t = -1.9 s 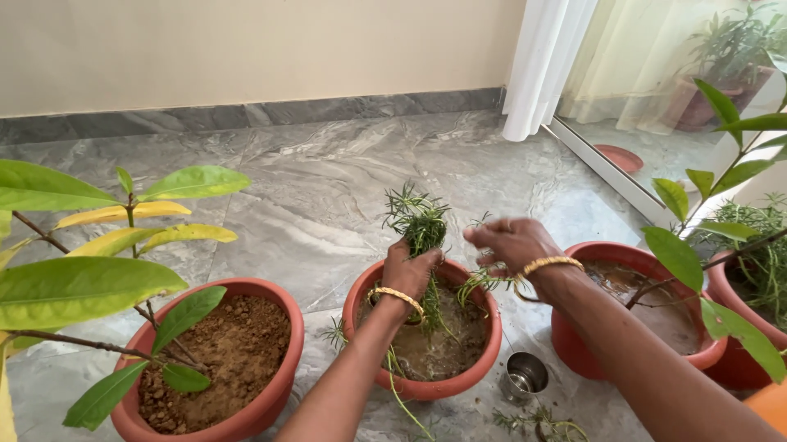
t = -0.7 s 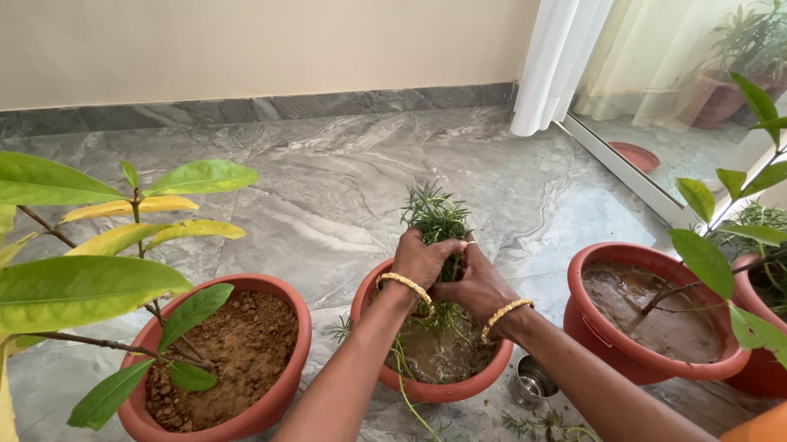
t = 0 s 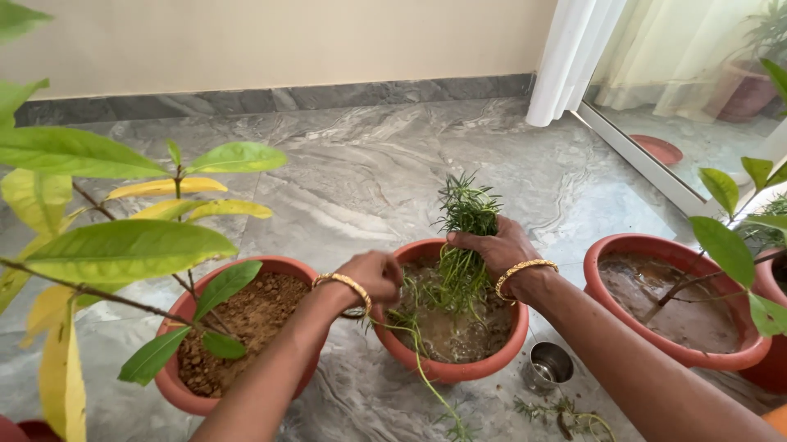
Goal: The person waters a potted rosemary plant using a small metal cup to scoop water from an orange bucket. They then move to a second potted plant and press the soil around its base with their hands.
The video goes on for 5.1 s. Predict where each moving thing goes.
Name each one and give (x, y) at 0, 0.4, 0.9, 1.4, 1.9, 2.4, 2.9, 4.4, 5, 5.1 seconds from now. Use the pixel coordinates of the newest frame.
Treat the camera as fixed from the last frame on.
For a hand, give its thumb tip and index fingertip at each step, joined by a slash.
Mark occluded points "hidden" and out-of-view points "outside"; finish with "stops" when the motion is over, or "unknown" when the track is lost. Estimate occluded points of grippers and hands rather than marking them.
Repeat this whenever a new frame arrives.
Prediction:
rosemary plant: (470, 227) (478, 231) (484, 231) (485, 228) (483, 226) (481, 232) (458, 234) (443, 229) stops
left hand: (393, 293)/(397, 278) (403, 359)/(398, 331) (443, 335)/(403, 282) (434, 310)/(404, 271) (449, 297)/(441, 291) (469, 298)/(459, 291) (458, 272)/(451, 256) (470, 254)/(456, 237) (465, 252)/(458, 244) (466, 252)/(458, 243)
right hand: (452, 237)/(462, 236) (457, 239)/(463, 242) (462, 242)/(469, 245) (465, 240)/(470, 244) (467, 240)/(470, 244) (465, 240)/(463, 243) (464, 239)/(451, 257) (497, 273)/(493, 260) (514, 283)/(515, 280) (521, 277)/(526, 274)

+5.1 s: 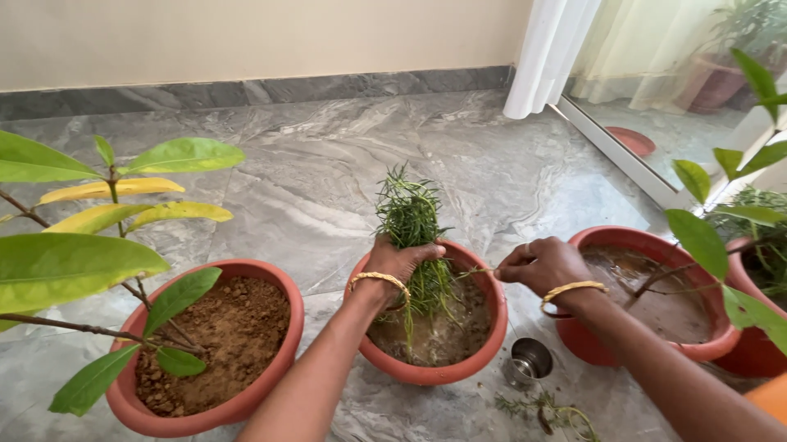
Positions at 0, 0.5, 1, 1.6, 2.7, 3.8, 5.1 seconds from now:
thin plant sprig: (475, 273) (575, 364) hidden hidden hidden hidden hidden
left hand: (441, 249)/(433, 240) (439, 246)/(411, 233) (441, 247)/(406, 231) (437, 248)/(430, 238) (440, 252)/(431, 239) (433, 250)/(407, 233) (445, 248)/(435, 234)
right hand: (498, 274)/(504, 270) (604, 364)/(609, 368) (600, 359)/(594, 352) (473, 316)/(464, 310) (506, 244)/(501, 244) (594, 356)/(584, 351) (401, 338)/(391, 333)

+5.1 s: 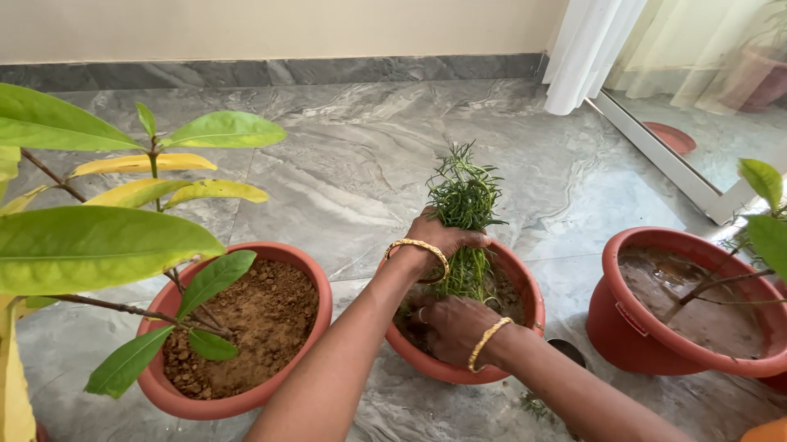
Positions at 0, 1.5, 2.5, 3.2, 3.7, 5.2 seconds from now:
rosemary plant: (465, 209) (452, 210) (447, 212) (444, 213) (447, 213) (435, 217)
left hand: (486, 243)/(473, 228) (477, 240)/(462, 228) (475, 244)/(455, 227) (472, 242)/(452, 229) (473, 242)/(461, 231) (464, 242)/(453, 234)
right hand: (435, 334)/(424, 328) (457, 362)/(446, 348) (531, 337)/(494, 343) (517, 311)/(523, 302) (517, 290)/(512, 279) (523, 305)/(494, 283)

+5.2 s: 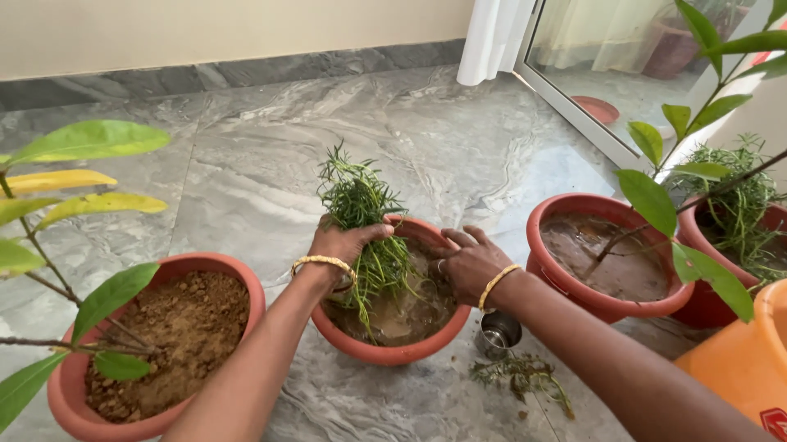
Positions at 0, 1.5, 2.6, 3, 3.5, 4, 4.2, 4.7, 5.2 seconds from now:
right hand: (455, 284)/(428, 267) (438, 299)/(450, 296) (452, 293)/(450, 290) (453, 254)/(434, 247) (440, 300)/(429, 291) (434, 284)/(424, 279) (427, 296)/(417, 290) (423, 291)/(420, 282) (424, 274)/(433, 273)

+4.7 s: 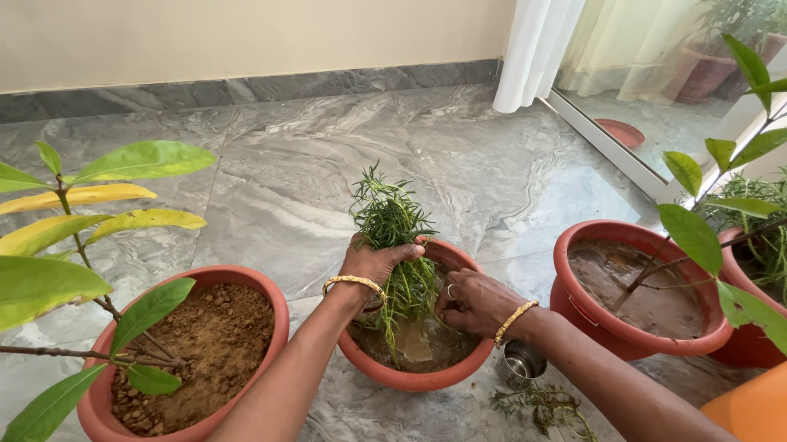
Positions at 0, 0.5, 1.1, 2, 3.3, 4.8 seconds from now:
rosemary plant: (389, 226) (390, 226) (392, 224) (387, 226) (376, 239) (395, 226)
left hand: (421, 251)/(414, 242) (422, 252)/(410, 244) (423, 251)/(403, 237) (422, 248)/(410, 239) (409, 264)/(407, 255) (427, 248)/(417, 243)
right hand: (447, 318)/(444, 308) (448, 301)/(458, 299) (491, 275)/(488, 274) (594, 356)/(584, 347) (472, 303)/(447, 303) (486, 341)/(462, 343)

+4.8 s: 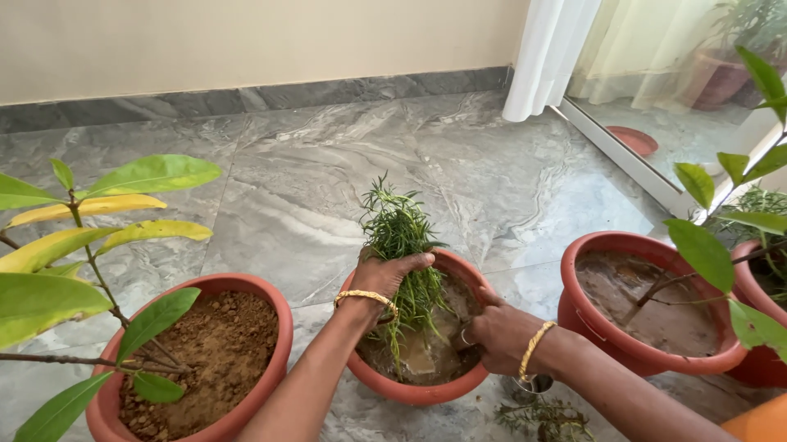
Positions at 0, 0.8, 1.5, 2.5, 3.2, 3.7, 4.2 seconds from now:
small metal cup: (530, 386) (530, 386) hidden (529, 370) (541, 377) (503, 220) (439, 181)
left hand: (432, 259)/(422, 253) (428, 264)/(416, 252) (434, 258)/(403, 252) (436, 262)/(421, 249) (442, 261)/(402, 250) (440, 256)/(405, 244) (441, 250)/(433, 242)
right hand: (492, 353)/(468, 355) (436, 379)/(404, 361) (460, 365)/(457, 349) (545, 397)/(544, 384) (539, 376)/(554, 373) (497, 265)/(516, 225) (460, 215)/(453, 185)

